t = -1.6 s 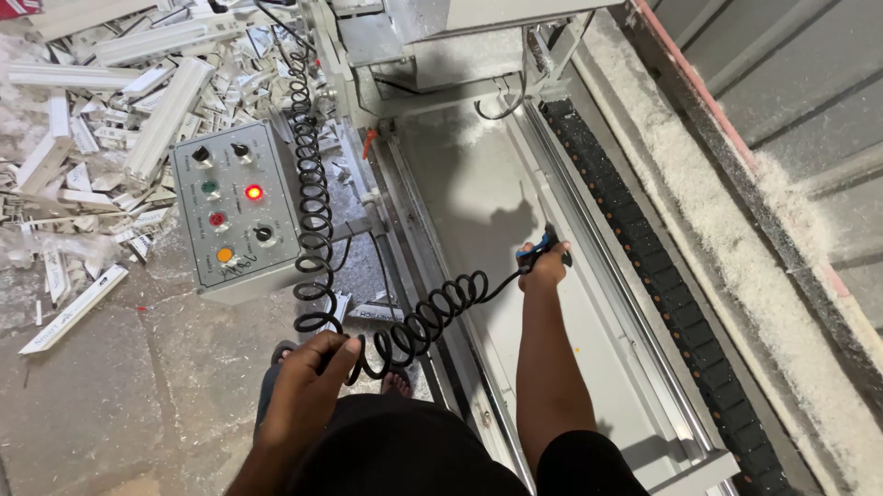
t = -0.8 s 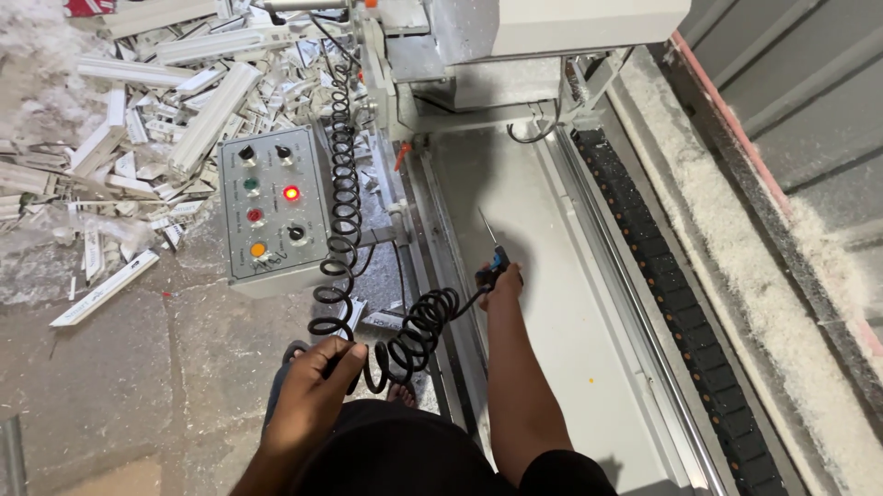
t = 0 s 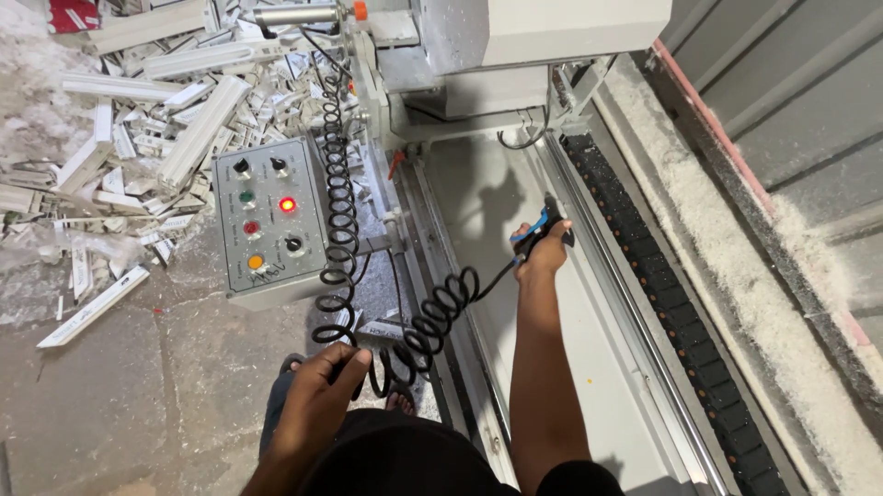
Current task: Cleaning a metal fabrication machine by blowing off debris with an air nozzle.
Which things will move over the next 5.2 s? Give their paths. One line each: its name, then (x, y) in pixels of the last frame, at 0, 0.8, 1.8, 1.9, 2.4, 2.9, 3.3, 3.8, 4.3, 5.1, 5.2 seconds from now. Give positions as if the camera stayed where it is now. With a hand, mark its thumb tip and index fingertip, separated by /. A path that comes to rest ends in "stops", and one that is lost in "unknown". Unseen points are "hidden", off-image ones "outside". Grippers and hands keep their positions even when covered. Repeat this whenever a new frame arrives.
black and blue air blow gun: (544, 225) (535, 182) outside outside outside (495, 401) (487, 312) (477, 256) (475, 234) (540, 208) (541, 208)
black coiled air hose: (335, 339) (340, 346) (372, 305) (374, 312) (350, 292) (313, 274) (297, 263) (288, 256) (295, 262) (383, 286) (387, 283)
left hand: (366, 355)/(367, 376) (372, 361)/(372, 383) (376, 329)/(363, 339) (378, 346)/(369, 355) (353, 328)/(339, 337) (314, 301)/(296, 314) (296, 285)/(282, 301) (288, 273)/(274, 294) (302, 280)/(291, 299) (426, 301)/(421, 321) (436, 296)/(428, 317)
right hand: (574, 221)/(541, 221) (514, 197)/(537, 187) outside outside outside (500, 394)/(492, 399) (495, 305)/(484, 315) (483, 246)/(472, 259) (479, 227)/(469, 238) (542, 203)/(534, 210) (544, 205)/(535, 212)

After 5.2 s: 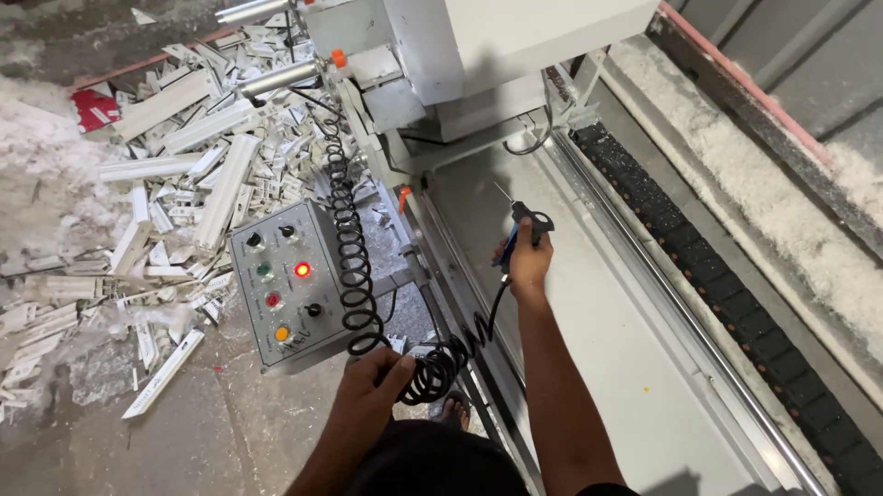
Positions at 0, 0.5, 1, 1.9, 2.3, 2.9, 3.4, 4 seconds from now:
black and blue air blow gun: (524, 223) (624, 425) (680, 471) (632, 318) (607, 270) (583, 226) (607, 266) outside
black coiled air hose: (366, 344) (407, 321) (424, 324) (367, 351) (363, 361) (355, 341) (376, 310) (455, 318)
left hand: (408, 358)/(406, 381) (452, 337)/(443, 360) (472, 348)/(460, 367) (400, 362)/(399, 385) (394, 371)/(394, 395) (377, 347)/(378, 364) (399, 313)/(402, 329) (505, 338)/(498, 352)
right hand: (526, 221)/(520, 228) (653, 422)/(632, 416) (704, 478)/(680, 466) (659, 316)/(632, 310) (633, 263)/(609, 263) (604, 214)/(586, 221) (629, 253)/(609, 250) outside

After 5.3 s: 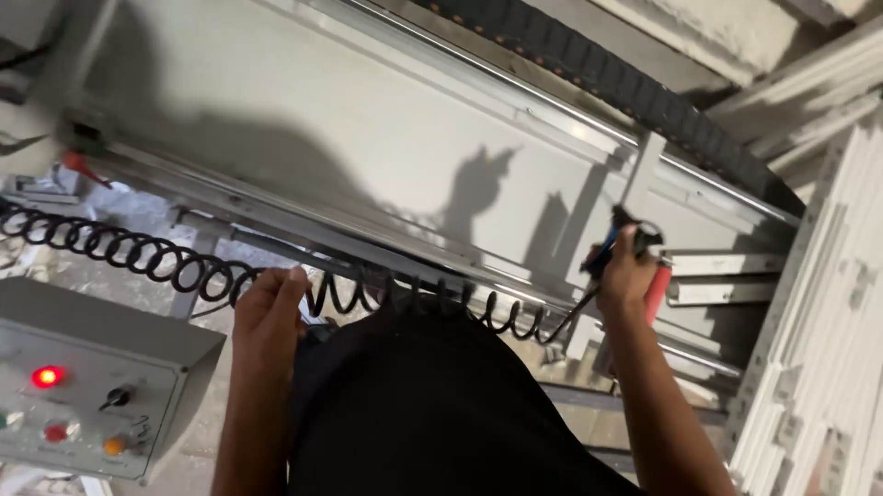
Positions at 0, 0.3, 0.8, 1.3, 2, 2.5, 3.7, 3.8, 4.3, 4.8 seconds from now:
black and blue air blow gun: (621, 237) (551, 271) (437, 194) (312, 165) (216, 61) (219, 102) (66, 199) (62, 213) (122, 117) (55, 230)
black coiled air hose: (255, 285) (265, 274) (218, 358) (187, 398) (115, 355) (147, 347) (109, 369) (107, 374) (98, 385) (95, 391)
left hand: (298, 273)/(307, 289) (315, 259)/(324, 280) (232, 343)/(252, 357) (176, 393)/(202, 400) (143, 357)/(124, 353) (160, 344)/(150, 359) (175, 353)/(172, 365) (177, 356)/(174, 368) stops
right hand: (632, 227)/(623, 234) (559, 253)/(544, 269) (456, 180)/(435, 197) (319, 146)/(314, 172) (216, 35)/(208, 53) (224, 82)/(222, 108) (54, 218)/(74, 204) (52, 235)/(71, 213) (110, 140)/(142, 131) (62, 262)/(82, 234)

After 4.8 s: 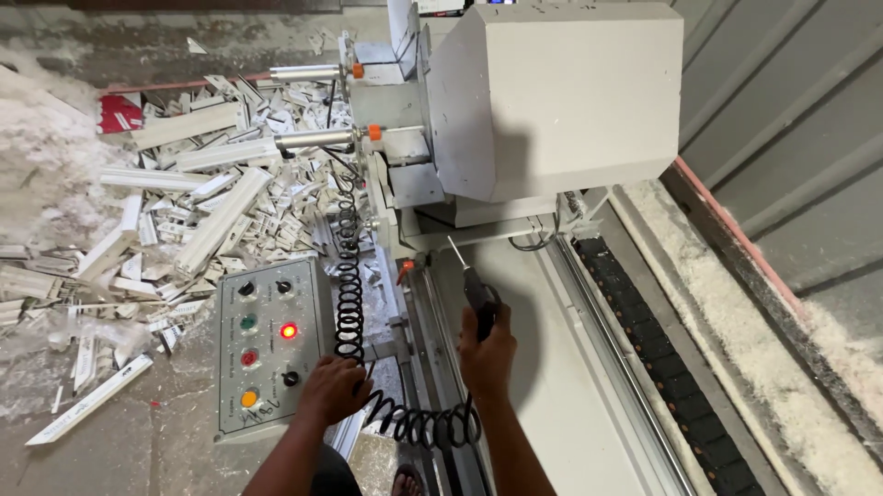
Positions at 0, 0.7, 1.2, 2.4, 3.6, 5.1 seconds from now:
black and blue air blow gun: (479, 298) (597, 317) (467, 384) outside (404, 412) (522, 435)
black coiled air hose: (349, 350) (348, 352) (352, 356) (382, 361) (331, 307) (382, 342)
left hand: (370, 381)/(356, 386) (368, 378)/(361, 379) (380, 379)/(366, 384) (405, 402)/(385, 398) (318, 324)/(324, 327) (387, 257)/(391, 261)
right hand: (466, 309)/(477, 307) (582, 330)/(586, 332) (453, 400)/(468, 388) outside/(618, 490) (417, 408)/(406, 414) (504, 424)/(513, 439)

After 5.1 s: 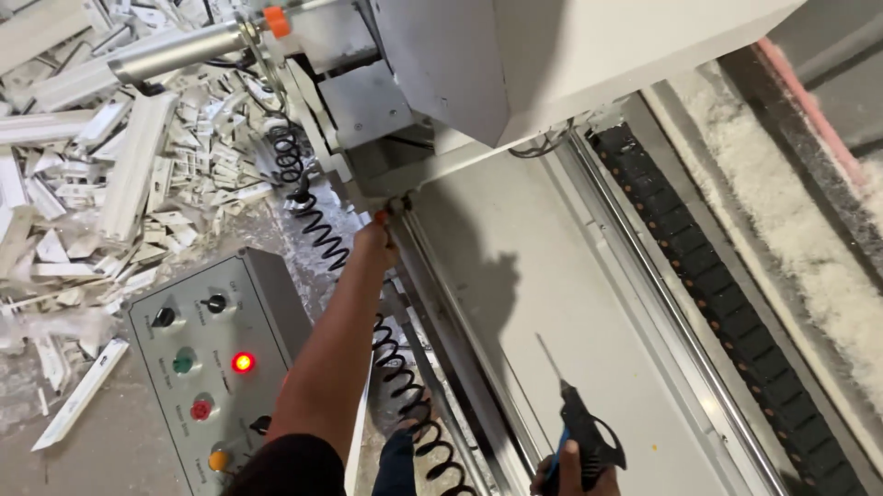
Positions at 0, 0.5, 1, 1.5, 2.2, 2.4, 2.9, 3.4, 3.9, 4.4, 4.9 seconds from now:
black and blue air blow gun: (582, 430) (586, 474) outside (588, 475) (499, 392) (486, 320) (454, 269) (456, 270) (471, 405) outside outside
black coiled air hose: (384, 347) (340, 354) (356, 350) (358, 365) (343, 410) (342, 406) (301, 390) (315, 381) (330, 415) (425, 480) (409, 444)
gray hooded saw head carriage: (538, 48) (527, 53) (571, 56) (621, 49) (636, 70) (633, 84) (649, 104) (656, 111) (614, 135) (570, 138) (564, 110)
orange locking lever: (381, 220) (437, 337) stops
left hand: (356, 217)/(362, 220) (185, 88)/(169, 88) (197, 96)/(165, 91) (237, 123)/(197, 95) (267, 181)/(240, 161) (273, 187)/(252, 162) (268, 184)/(249, 177) (267, 188)/(250, 177) (277, 177)/(262, 172) (290, 179)/(264, 168) (289, 189)/(259, 175)
right hand: (560, 428)/(569, 428) (587, 481)/(584, 471) outside (599, 484)/(582, 477) (478, 403)/(488, 396) (465, 323)/(485, 324) (435, 272)/(465, 273) (435, 277)/(459, 281) (461, 416)/(462, 403) outside outside

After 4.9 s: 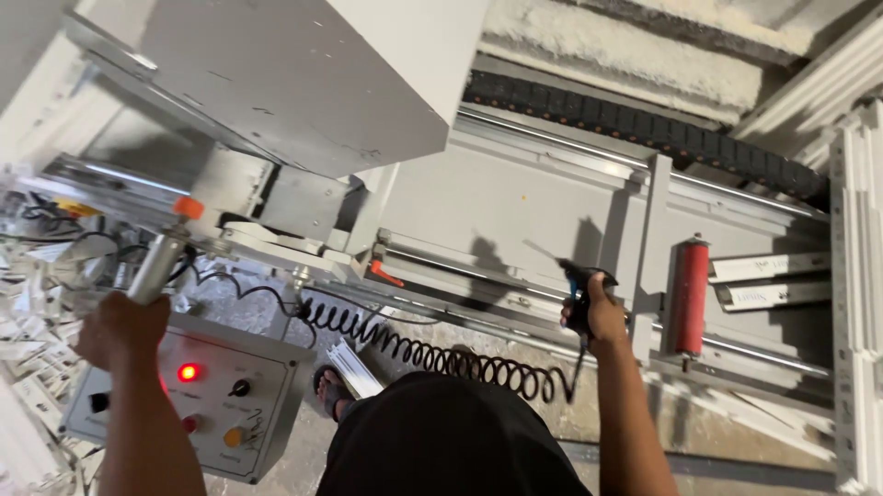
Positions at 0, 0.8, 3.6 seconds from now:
gray hooded saw head carriage: (304, 76) (335, 45) (342, 65)
left hand: (166, 299)/(130, 313) (174, 287)/(136, 313) (236, 311)/(205, 312)
right hand: (598, 272)/(576, 283) (617, 260)/(585, 264) unknown

